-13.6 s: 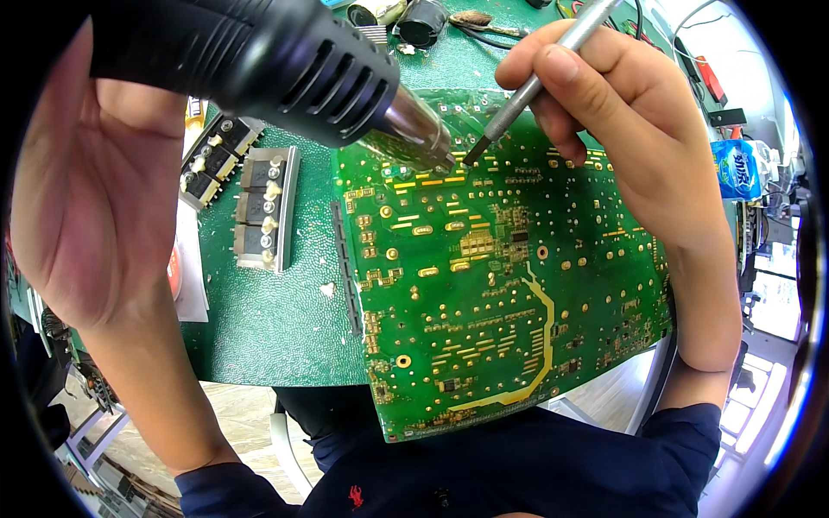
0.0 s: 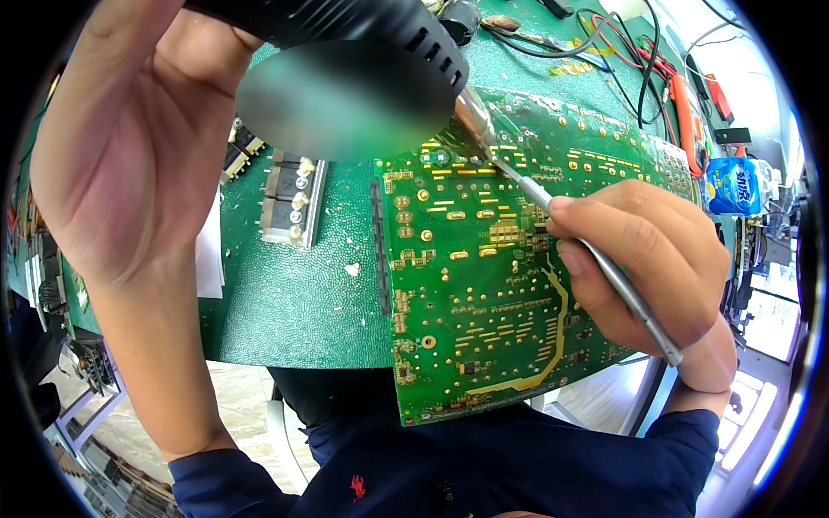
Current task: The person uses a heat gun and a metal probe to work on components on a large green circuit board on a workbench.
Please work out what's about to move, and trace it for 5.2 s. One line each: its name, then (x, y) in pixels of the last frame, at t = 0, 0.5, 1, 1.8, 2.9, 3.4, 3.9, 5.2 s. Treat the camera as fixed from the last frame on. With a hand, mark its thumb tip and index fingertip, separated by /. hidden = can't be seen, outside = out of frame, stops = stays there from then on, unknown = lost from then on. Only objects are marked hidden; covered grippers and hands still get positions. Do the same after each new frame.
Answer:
black heat gun: hidden hidden (303, 7) (273, 44) (276, 58) (278, 56) (277, 59) (308, 39)
silver metal probe knife: (583, 241) (532, 213) (670, 210) (558, 226) (599, 187) (589, 207) (565, 221) (623, 118)
right hand: (569, 234)/(560, 208) (552, 259)/(539, 218) (621, 202)/(619, 156) (570, 269)/(564, 232) (624, 224)/(587, 176) (620, 240)/(598, 201) (573, 257)/(572, 219) (654, 93)/(613, 92)

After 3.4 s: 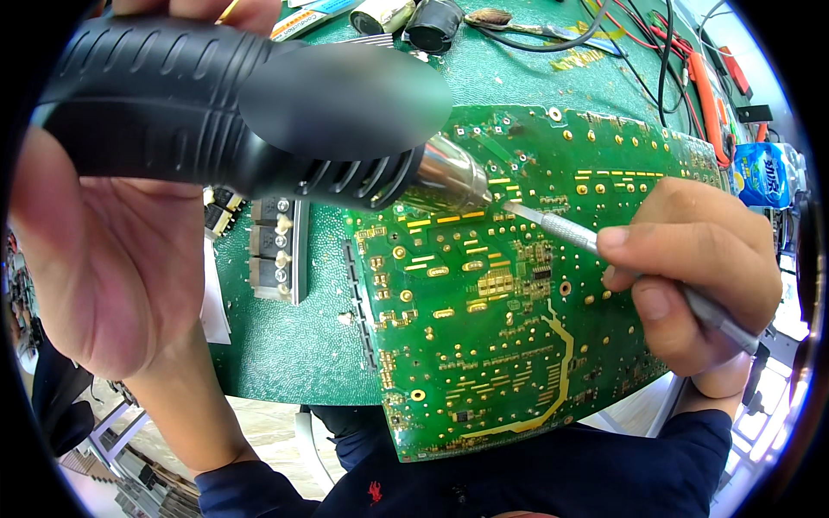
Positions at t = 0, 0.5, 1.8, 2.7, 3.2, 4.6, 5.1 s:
black heat gun: (231, 110) (231, 113) (259, 83) (277, 58) (283, 64) (250, 68) (248, 68)
silver metal probe knife: (598, 245) (569, 261) (641, 120) (564, 89) (580, 96) (611, 134) (614, 136)
right hand: (634, 286)/(610, 235) (579, 300)/(576, 263) (676, 87)/(626, 86) (571, 55)/(547, 73) (591, 64)/(562, 77) (612, 113)/(589, 122) (626, 109)/(587, 120)

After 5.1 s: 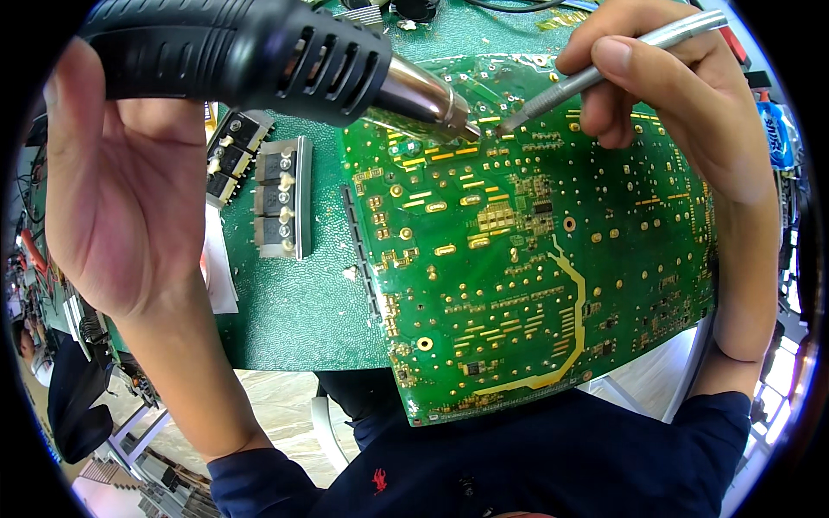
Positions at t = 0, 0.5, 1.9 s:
black heat gun: (249, 49) (249, 52) (280, 56)
silver metal probe knife: (596, 74) (607, 103) (614, 226)
right hand: (602, 46)/(569, 63) (607, 96)/(580, 88) (548, 243)/(540, 151)

